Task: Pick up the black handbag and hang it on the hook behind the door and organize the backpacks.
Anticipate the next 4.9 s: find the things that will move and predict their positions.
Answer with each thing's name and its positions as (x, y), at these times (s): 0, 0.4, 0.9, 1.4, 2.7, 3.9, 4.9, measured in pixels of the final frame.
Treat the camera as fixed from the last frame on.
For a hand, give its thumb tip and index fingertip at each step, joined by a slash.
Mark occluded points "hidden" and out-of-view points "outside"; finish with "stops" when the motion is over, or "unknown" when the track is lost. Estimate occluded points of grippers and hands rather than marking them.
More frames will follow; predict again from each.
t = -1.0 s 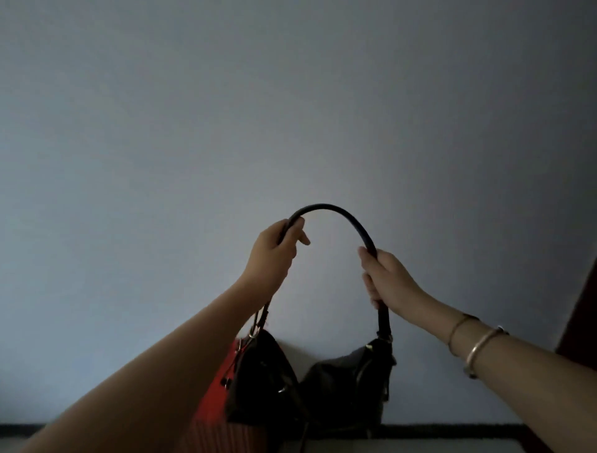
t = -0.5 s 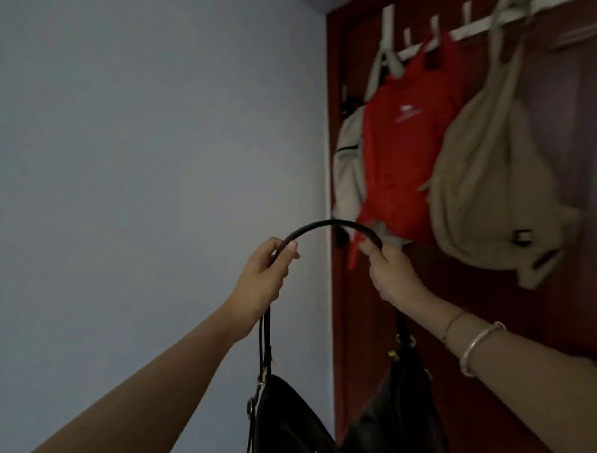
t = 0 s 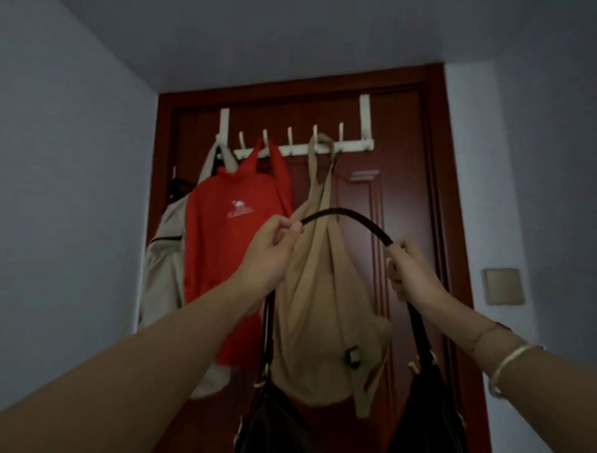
black leather handbag: (410, 434) (357, 273) (371, 210) (384, 242) (360, 295) (360, 295) (381, 301)
beige backpack: (326, 318) (326, 318) (326, 318) (326, 318) (305, 283) (272, 308) (312, 307)
left hand: (298, 222)/(303, 233) (349, 163)/(352, 174) (350, 114)/(347, 123) (355, 159)/(351, 160) (292, 272)/(294, 257) (252, 235)/(244, 225) (342, 296)/(351, 271)
right hand: (386, 246)/(390, 257) (412, 179)/(409, 173) (398, 135)/(395, 131) (381, 170)/(380, 165) (324, 224)/(331, 224) (323, 268)/(323, 261) (382, 274)/(369, 280)

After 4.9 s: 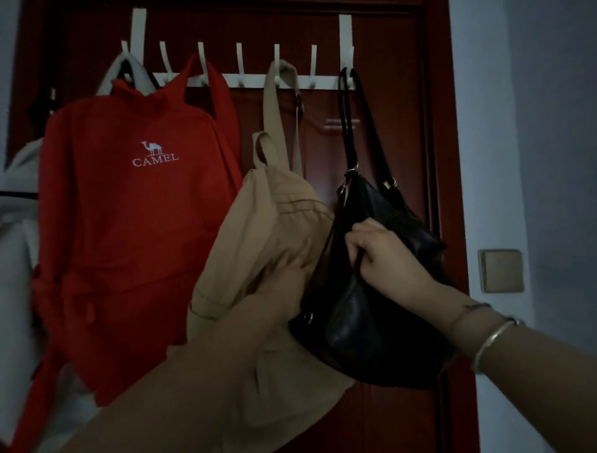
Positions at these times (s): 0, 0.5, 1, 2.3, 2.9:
beige backpack: (266, 304) (243, 240) stops
red CAMEL backpack: (135, 238) (135, 238) (145, 228) (134, 233) (59, 239)
left hand: (309, 287)/(323, 252) (207, 227)/(231, 219) (84, 185)/(52, 147) (49, 214)/(55, 205) (4, 272)/outside
right hand: (373, 257)/(356, 265) (293, 234)/(273, 225) (201, 145)/(221, 125) (67, 213)/(78, 177) (49, 250)/(72, 199)

